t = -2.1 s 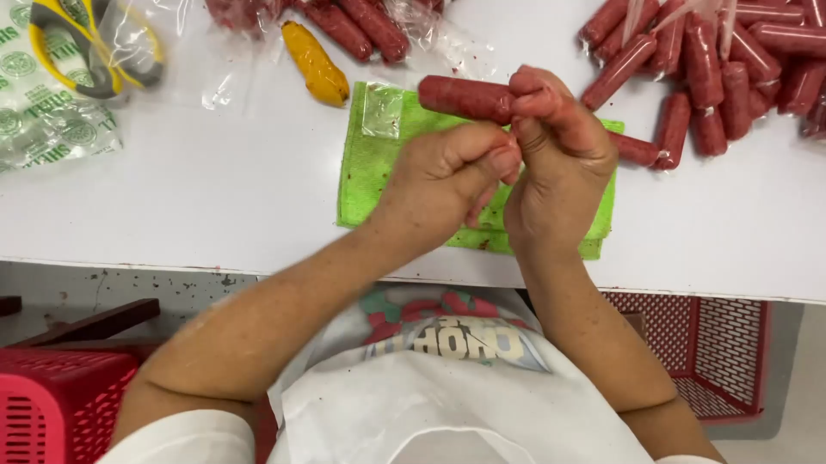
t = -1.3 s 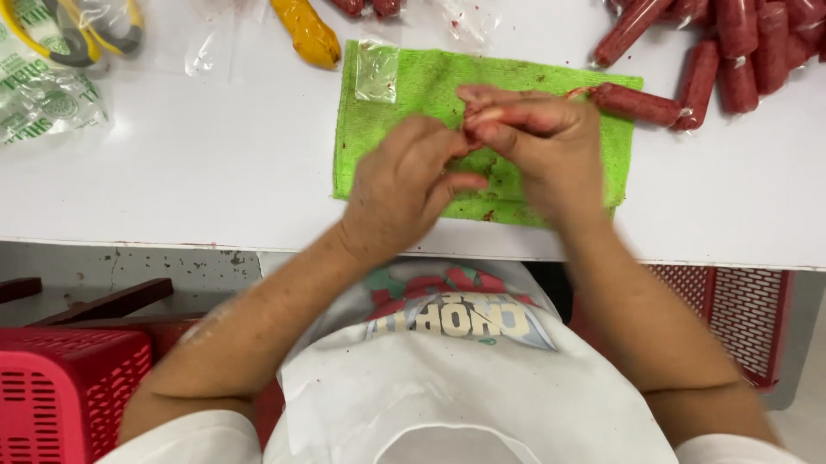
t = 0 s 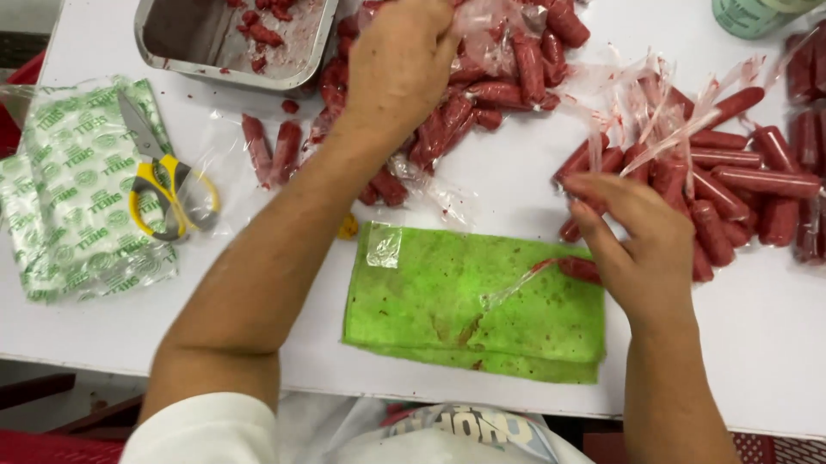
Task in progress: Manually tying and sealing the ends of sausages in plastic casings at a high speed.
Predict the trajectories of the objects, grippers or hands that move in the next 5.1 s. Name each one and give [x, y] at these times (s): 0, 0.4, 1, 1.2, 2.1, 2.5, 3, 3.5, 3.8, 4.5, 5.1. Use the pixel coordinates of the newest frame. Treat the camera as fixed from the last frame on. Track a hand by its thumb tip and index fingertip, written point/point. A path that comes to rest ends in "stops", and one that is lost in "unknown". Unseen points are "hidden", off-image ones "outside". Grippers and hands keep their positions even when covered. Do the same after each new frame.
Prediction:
red sausage in plastic casing: hidden [487, 293] [476, 374] [439, 391] [439, 370] [427, 350] [420, 312] [622, 174] [622, 174] hidden hidden
red sausage in plastic casing: hidden hidden hidden hidden hidden hidden hidden hidden [494, 226] [454, 413] [400, 442]
left hand: [444, 32]/[432, 51] [504, 168]/[502, 171] [410, 371]/[428, 378] [426, 406]/[421, 419] [458, 310]/[452, 328] [463, 353]/[433, 325] [448, 233]/[460, 233] [552, 82]/[539, 52] [482, 260]/[470, 229] [328, 445]/[374, 455] [431, 404]/[434, 393]
right hand: [577, 200]/[573, 179] [510, 213]/[475, 210] [424, 387]/[428, 373] [428, 432]/[423, 423] [458, 340]/[454, 341] [447, 327]/[439, 313] [440, 288]/[437, 293] [581, 219]/[574, 198] [535, 194]/[501, 178] [458, 360]/[470, 387] [452, 448]/[439, 439]

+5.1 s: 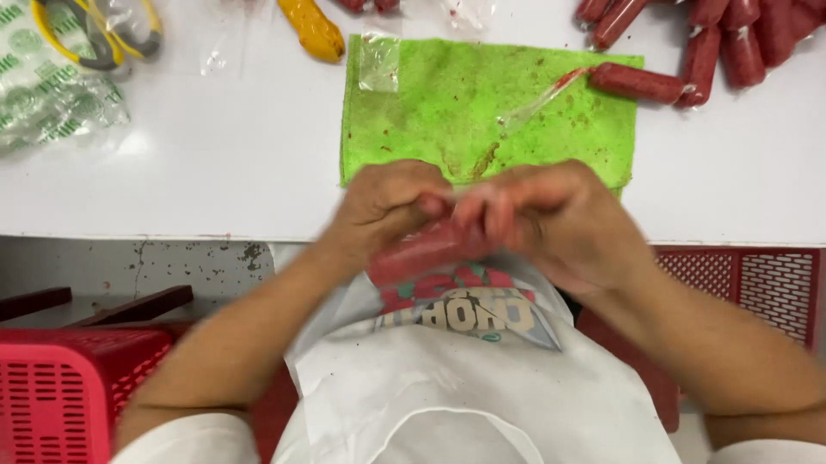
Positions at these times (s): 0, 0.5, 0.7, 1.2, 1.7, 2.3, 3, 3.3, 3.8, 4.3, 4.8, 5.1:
red sausage in plastic casing: [429, 250] [464, 149] [464, 144] [475, 147] [488, 117] hidden hidden hidden hidden hidden hidden hidden
red sausage in plastic casing: hidden hidden hidden hidden hidden hidden [490, 59] [488, 125] [458, 84] [421, 120] [375, 92] [274, 33]
left hand: [457, 218]/[457, 214] [459, 133]/[434, 120] [478, 163]/[438, 135] [469, 145]/[443, 137] [503, 92]/[511, 88] outside [507, 20]/outside [421, 24]/[449, 19] [470, 100]/[463, 76] [455, 131]/[395, 143] [383, 113]/[411, 80] [296, 56]/outside
right hand: [494, 234]/[479, 223] [470, 145]/[460, 141] [481, 140]/[459, 133] [476, 157]/[456, 145] [479, 116]/[498, 83] outside [521, 120]/[523, 61] outside/[569, 18] outside/[586, 1] [481, 84]/[469, 105] [406, 16]/[427, 48] outside

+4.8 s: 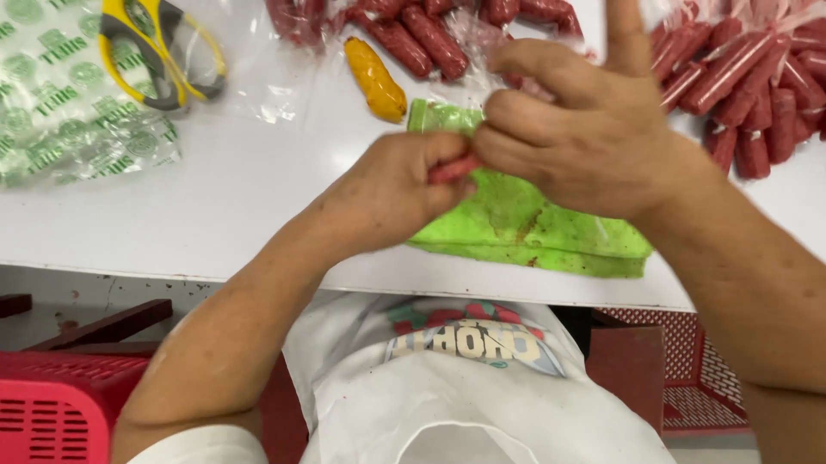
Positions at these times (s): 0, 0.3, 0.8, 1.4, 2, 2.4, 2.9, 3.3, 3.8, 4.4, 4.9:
red sausage in plastic casing: [454, 169] [378, 116] [229, 27] [479, 177] [473, 282] [496, 190] [501, 202] [493, 176] [544, 215] hidden hidden
red sausage in plastic casing: [598, 107] [598, 107] [598, 107] [598, 107] [598, 107] [598, 107] [598, 107] [598, 107] [598, 107] [604, 98] [598, 175]
left hand: [461, 190]/[488, 160] [406, 145]/[398, 30] [267, 35]/[287, 31] [344, 218]/[376, 223] [471, 257]/[478, 236] [490, 188]/[460, 212] [515, 238]/[487, 188] [482, 173]/[467, 140] [531, 91]/[531, 84] [501, 128]/[504, 65] [703, 27]/[692, 92]
right hand: [499, 110]/[508, 135] [414, 80]/[426, 88] outside [459, 151]/[483, 180] [526, 264]/[522, 262] [506, 194]/[496, 190] [511, 207]/[499, 208] [471, 183]/[500, 159] [556, 167]/[534, 177] [584, 165]/[560, 148] [622, 147]/[602, 165]

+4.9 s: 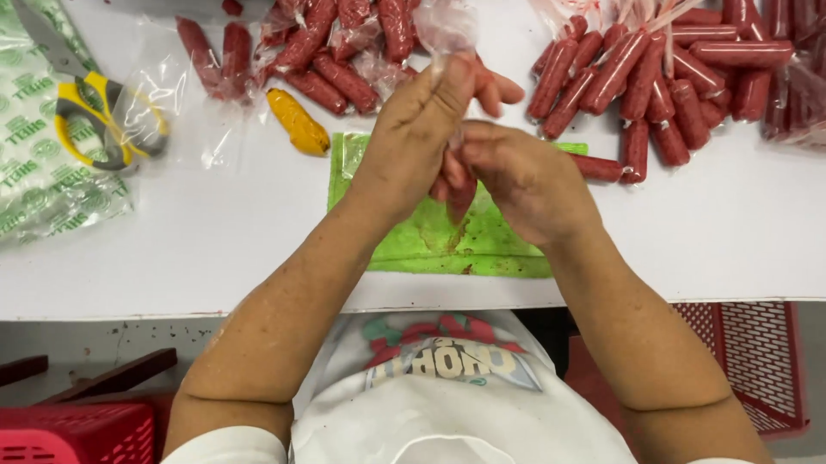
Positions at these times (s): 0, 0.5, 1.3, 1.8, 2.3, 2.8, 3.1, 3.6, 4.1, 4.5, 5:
red sausage in plastic casing: [461, 187] [433, 197] [394, 210] [432, 233] [440, 197] [569, 155] [568, 144] [542, 163] [506, 192] [494, 202] [427, 222]
left hand: [462, 60]/[507, 108] [334, 275]/[378, 224] [434, 245]/[441, 267] [444, 270]/[429, 224] [430, 205]/[423, 179] [489, 79]/[482, 75] [538, 22]/[534, 24] [484, 136]/[488, 197] [455, 264]/[475, 284] [459, 278]/[464, 294] [475, 229]/[483, 245]
right hand: [467, 160]/[458, 178] [432, 229]/[443, 238] [432, 212]/[435, 204] [439, 241]/[432, 243] [420, 202]/[451, 178] [562, 106]/[543, 114] [587, 82]/[535, 78] [575, 117]/[589, 36] [471, 261]/[456, 225] [470, 261]/[458, 255] [478, 215]/[481, 205]

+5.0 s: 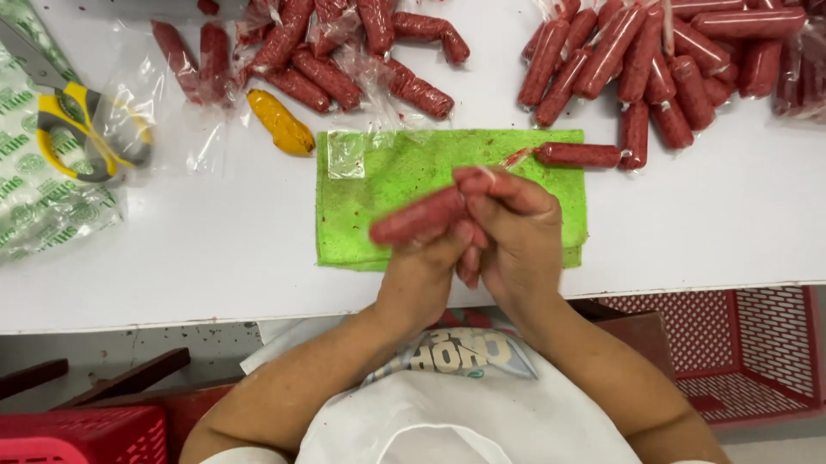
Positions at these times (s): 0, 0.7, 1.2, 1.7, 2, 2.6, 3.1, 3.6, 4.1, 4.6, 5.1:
red sausage in plastic casing: [419, 217] [449, 226] [462, 200] [451, 190] [438, 178] outside hidden hidden hidden hidden hidden
red sausage in plastic casing: hidden hidden hidden hidden hidden [386, 18] [403, 92] [442, 191] [452, 223] [421, 297] [415, 191]
left hand: [471, 222]/[479, 239] [457, 243]/[442, 200] [444, 228]/[432, 179] [412, 204]/[425, 176] [418, 149]/[413, 135] outside [393, 113]/[376, 96] [459, 112]/[466, 90] [340, 110]/[388, 152] [408, 313]/[407, 315] [429, 225]/[428, 239]
right hand: [469, 209]/[473, 199] [462, 224]/[446, 228] [442, 206]/[470, 173] [432, 195]/[455, 153] [431, 175]/[423, 159] [680, 31]/outside [503, 13]/[467, 28] [464, 124]/[432, 119] [465, 200]/[449, 217] [439, 320]/[426, 328] [429, 204]/[430, 200]

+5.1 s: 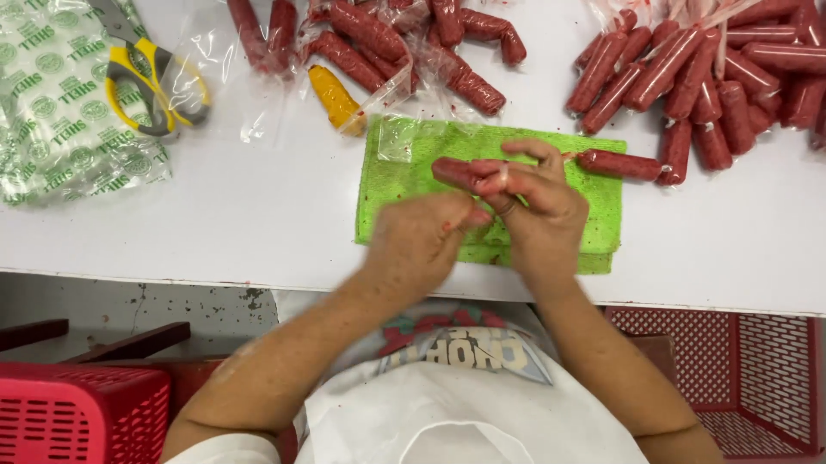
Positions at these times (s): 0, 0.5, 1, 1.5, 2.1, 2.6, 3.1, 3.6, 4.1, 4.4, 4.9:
red sausage in plastic casing: [465, 174] [470, 215] [486, 205] [583, 139] [737, 34] stops
red sausage in plastic casing: [366, 31] [366, 31] [366, 31] [366, 31] [474, 139] [468, 200] [443, 272] [460, 143] [482, 212] [463, 199] [543, 183]
left hand: [480, 206]/[471, 223] [481, 231]/[457, 210] [495, 202]/[501, 204] [421, 112]/[440, 100] outside/[524, 34] [426, 243]/[447, 275] [461, 240]/[467, 235] [479, 168]/[484, 185] [503, 243]/[479, 204] [488, 219]/[447, 164] [513, 85]/[511, 85]
right hand: [478, 188]/[480, 184] [479, 225]/[462, 215] [469, 199]/[473, 195] [700, 33]/outside [491, 133]/[484, 142] [441, 259]/[445, 253] [492, 240]/[484, 235] [487, 162]/[490, 152] [494, 218]/[480, 214] [472, 189]/[490, 167] [544, 135]/[527, 150]

